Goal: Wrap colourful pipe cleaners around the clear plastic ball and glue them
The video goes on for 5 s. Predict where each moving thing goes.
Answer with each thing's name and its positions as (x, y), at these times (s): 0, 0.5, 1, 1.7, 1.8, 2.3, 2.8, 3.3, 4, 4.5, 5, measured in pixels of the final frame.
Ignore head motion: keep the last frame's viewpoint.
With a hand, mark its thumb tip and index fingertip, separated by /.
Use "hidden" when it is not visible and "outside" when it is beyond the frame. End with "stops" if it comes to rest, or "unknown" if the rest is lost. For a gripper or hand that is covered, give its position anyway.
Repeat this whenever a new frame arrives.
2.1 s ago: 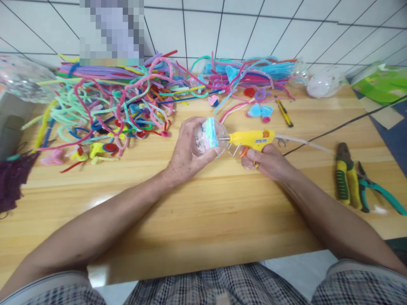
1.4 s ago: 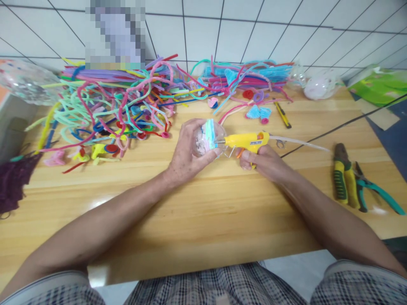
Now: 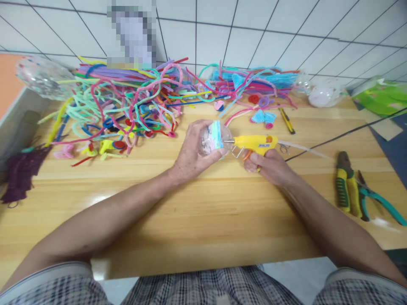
yellow hot glue gun: (256, 143) (253, 144) (253, 144) (255, 145) (255, 144) (255, 144) (254, 144) (339, 107) (318, 121) stops
small metal scissors: (282, 148) (282, 148) (282, 148) (282, 148) (282, 148) (282, 148) (282, 148) (282, 148) (282, 148) (275, 140) (242, 154)
right hand: (249, 154)/(243, 158) (245, 154)/(239, 158) (246, 154)/(240, 158) (246, 154)/(242, 158) (246, 154)/(242, 157) (246, 155)/(242, 158) (244, 154)/(242, 160) (307, 114)/(314, 122) (295, 145)/(306, 139) (274, 140)/(272, 144) (228, 150)/(235, 158)

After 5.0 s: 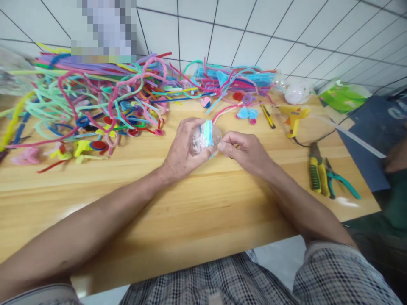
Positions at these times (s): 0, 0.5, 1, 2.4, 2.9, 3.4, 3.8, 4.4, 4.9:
small metal scissors: (230, 147) (246, 158) (236, 155) (228, 150) (229, 150) (226, 149) (228, 149) (226, 149) (225, 147)
right hand: (217, 145)/(224, 152) (237, 126)/(236, 127) (235, 156)/(239, 158) (216, 146)/(225, 150) (214, 147)/(224, 151) (213, 145)/(224, 149) (212, 146)/(223, 149) (213, 147)/(224, 149) (213, 147)/(226, 148)

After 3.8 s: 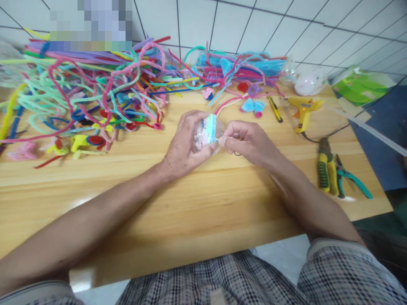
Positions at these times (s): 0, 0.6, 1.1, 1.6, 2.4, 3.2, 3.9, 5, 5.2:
small metal scissors: (231, 145) (230, 145) (228, 143) (229, 142) (229, 140) (242, 131) hidden hidden hidden
right hand: (214, 142)/(226, 144) (215, 143)/(227, 145) (215, 142)/(229, 143) (215, 143)/(229, 140) (216, 142)/(231, 139) (227, 125)/(238, 129) (214, 141)/(221, 124) stops

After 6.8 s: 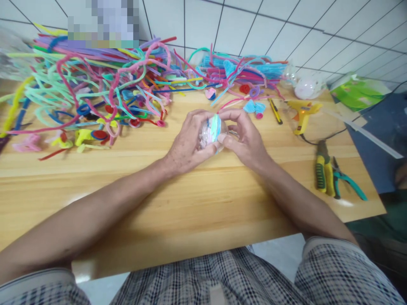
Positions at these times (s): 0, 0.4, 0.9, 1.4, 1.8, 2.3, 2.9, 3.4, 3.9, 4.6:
left hand: (220, 147)/(218, 117) (218, 148)/(218, 118) (218, 149)/(220, 120) (220, 150)/(222, 118) (208, 137)/(208, 113) (211, 141)/(211, 116) (212, 141)/(211, 121) (213, 142)/(209, 118) stops
right hand: (215, 137)/(218, 121) (219, 134)/(217, 122) (219, 129)/(219, 119) (217, 138)/(213, 120) (214, 143)/(215, 115) (209, 146)/(213, 123) (216, 140)/(215, 126) (217, 137)/(215, 127) (216, 137)/(216, 132) (217, 133)/(215, 123)

